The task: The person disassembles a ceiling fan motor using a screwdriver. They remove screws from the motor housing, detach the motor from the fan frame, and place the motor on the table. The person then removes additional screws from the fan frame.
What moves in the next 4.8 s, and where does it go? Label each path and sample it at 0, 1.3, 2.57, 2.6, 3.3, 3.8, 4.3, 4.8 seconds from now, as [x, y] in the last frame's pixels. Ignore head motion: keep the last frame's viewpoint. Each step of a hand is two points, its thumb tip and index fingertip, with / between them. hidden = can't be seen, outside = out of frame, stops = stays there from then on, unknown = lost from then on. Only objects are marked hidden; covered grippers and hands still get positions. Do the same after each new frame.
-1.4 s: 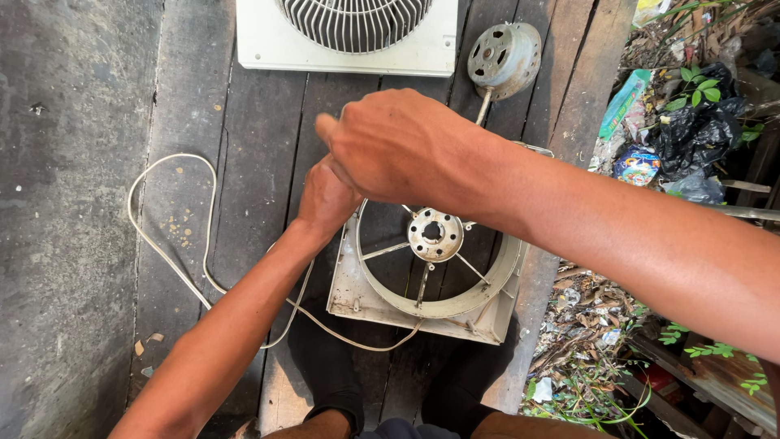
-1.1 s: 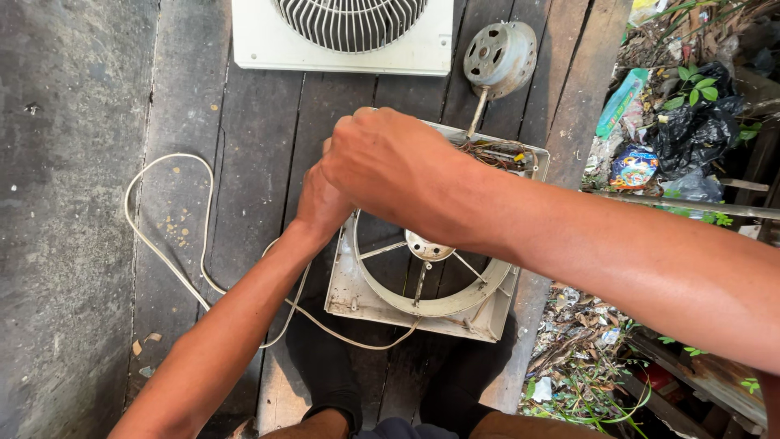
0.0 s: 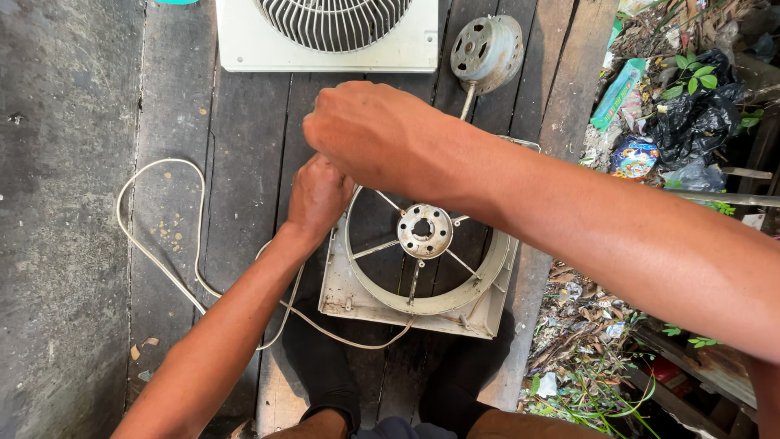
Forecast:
yellow and black screwdriver: hidden [329, 157] hidden hidden hidden [333, 149] [339, 147] [346, 145]
right hand: [352, 151]/[348, 151] [327, 179]/[346, 145] [361, 154]/[347, 141] [361, 155]/[346, 141] [369, 155]/[366, 147] [333, 166]/[344, 139] [378, 164]/[353, 159] [346, 161]/[367, 136]

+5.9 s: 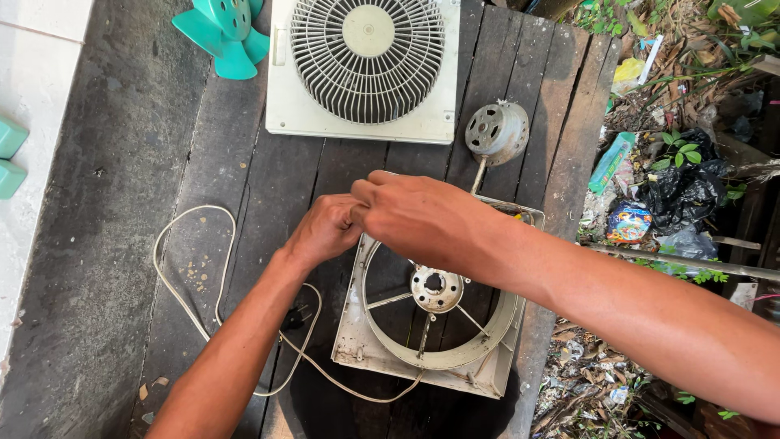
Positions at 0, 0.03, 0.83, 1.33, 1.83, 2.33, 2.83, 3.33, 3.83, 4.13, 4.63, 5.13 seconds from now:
left hand: [366, 221]/[366, 221] [364, 221]/[364, 221] [365, 222]/[365, 222] [373, 220]/[372, 219] [364, 224]/[358, 225] [376, 219]/[375, 213] [380, 219]/[375, 214] [373, 218]/[374, 207] [379, 222]/[375, 209] [378, 227]/[370, 220] [379, 222]/[372, 215] [381, 221]/[375, 214]
right hand: [396, 224]/[374, 217] [396, 225]/[373, 218] [392, 233]/[385, 226] [410, 227]/[386, 224] [396, 233]/[371, 226] [402, 216]/[374, 211] [394, 214]/[383, 209] [374, 218]/[383, 209] [387, 222]/[382, 214] [398, 228]/[371, 221] [394, 216]/[390, 205] [387, 232]/[373, 210]

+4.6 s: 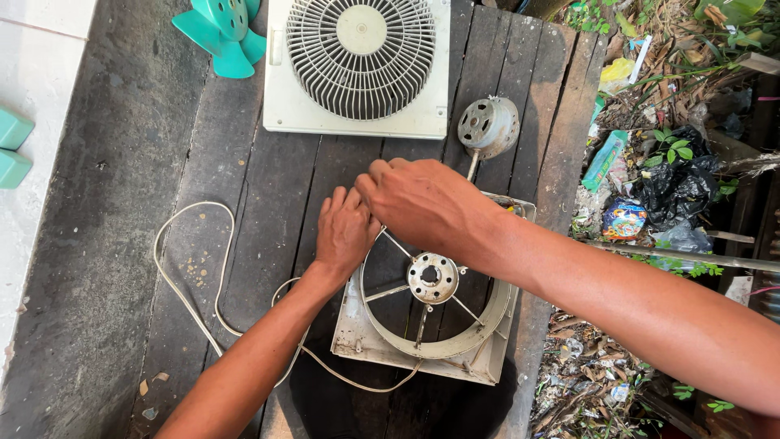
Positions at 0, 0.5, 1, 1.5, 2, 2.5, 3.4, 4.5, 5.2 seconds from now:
yellow and black screwdriver: hidden hidden [401, 188] [372, 196] [64, 309] outside [442, 193] [464, 176] [451, 178]
small metal screw: hidden hidden hidden [258, 204] outside outside hidden hidden hidden
left hand: [377, 217]/[370, 210] [379, 216]/[372, 209] [371, 213]/[362, 208] [259, 210]/[249, 200] outside outside [330, 234]/[332, 214] [396, 222]/[401, 209] [389, 231]/[394, 218]
right hand: [390, 206]/[386, 195] [384, 221]/[370, 200] [408, 204]/[384, 177] [389, 200]/[363, 178] [110, 305]/[51, 294] outside [441, 209]/[427, 168] [457, 188]/[461, 165] [439, 191]/[444, 168]

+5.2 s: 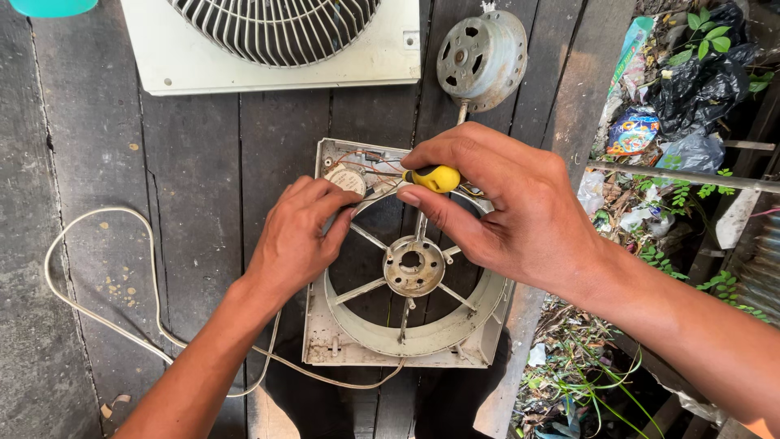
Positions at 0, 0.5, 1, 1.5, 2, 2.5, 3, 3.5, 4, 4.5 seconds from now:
yellow and black screwdriver: [427, 178] [422, 180] [422, 184] [419, 195] [420, 190] [424, 193] [415, 188] [410, 188] [405, 191] [382, 192]
left hand: [351, 215]/[356, 197] [343, 202]/[346, 191] [359, 203]/[364, 190] [402, 226]/[382, 174] [396, 221]/[374, 196] [370, 223]/[365, 204] [373, 185]/[378, 168] [372, 181]/[374, 170] [370, 181]/[375, 167] [361, 174]/[368, 164]
right hand: [410, 199]/[414, 163] [405, 198]/[409, 163] [404, 208]/[408, 169] [399, 219]/[394, 175] [398, 215]/[403, 173] [404, 215]/[405, 175] [391, 212]/[398, 173] [388, 209]/[391, 173] [381, 212]/[389, 175] [369, 202]/[400, 189]

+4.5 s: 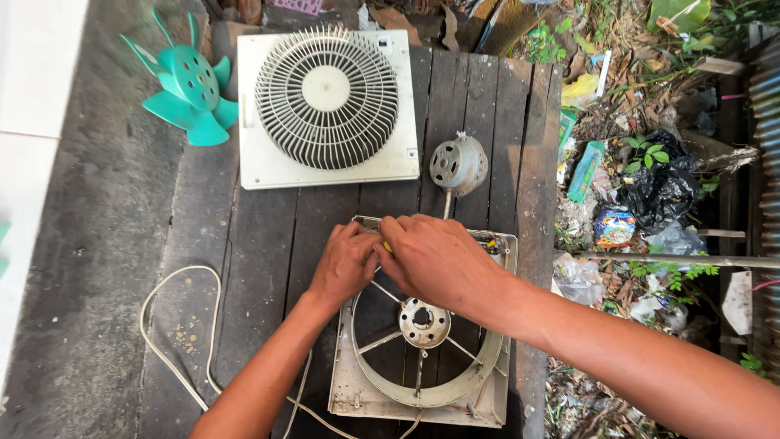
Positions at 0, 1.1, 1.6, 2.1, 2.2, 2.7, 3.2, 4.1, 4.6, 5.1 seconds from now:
yellow and black screwdriver: [386, 245] hidden hidden hidden hidden [368, 238] [374, 228] [357, 233] hidden hidden
right hand: [379, 252]/[398, 244] [382, 246]/[386, 230] [376, 264]/[371, 246] [384, 253]/[388, 239] [401, 249]/[391, 242] [366, 254]/[383, 233] [363, 239]/[391, 226] [354, 271]/[383, 236] [401, 242]/[391, 237] [385, 247]/[407, 233]

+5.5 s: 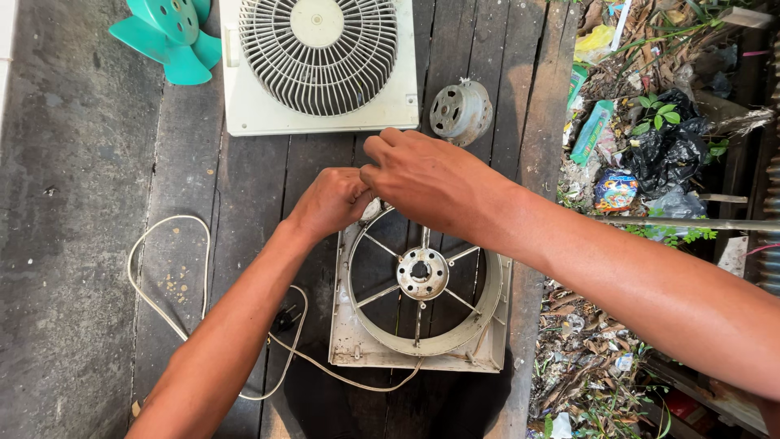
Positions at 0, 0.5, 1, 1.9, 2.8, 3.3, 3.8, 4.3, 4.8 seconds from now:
left hand: [375, 190]/[368, 192] [368, 193]/[364, 194] [374, 188]/[370, 191] [378, 191]/[378, 187] stops
right hand: [397, 182]/[389, 177] [399, 193]/[388, 186] [383, 186]/[388, 179] [406, 183]/[388, 185] [401, 187]/[398, 182] [382, 189]/[393, 167] [393, 186]/[372, 180] [399, 188]/[381, 186] [381, 189]/[384, 183]

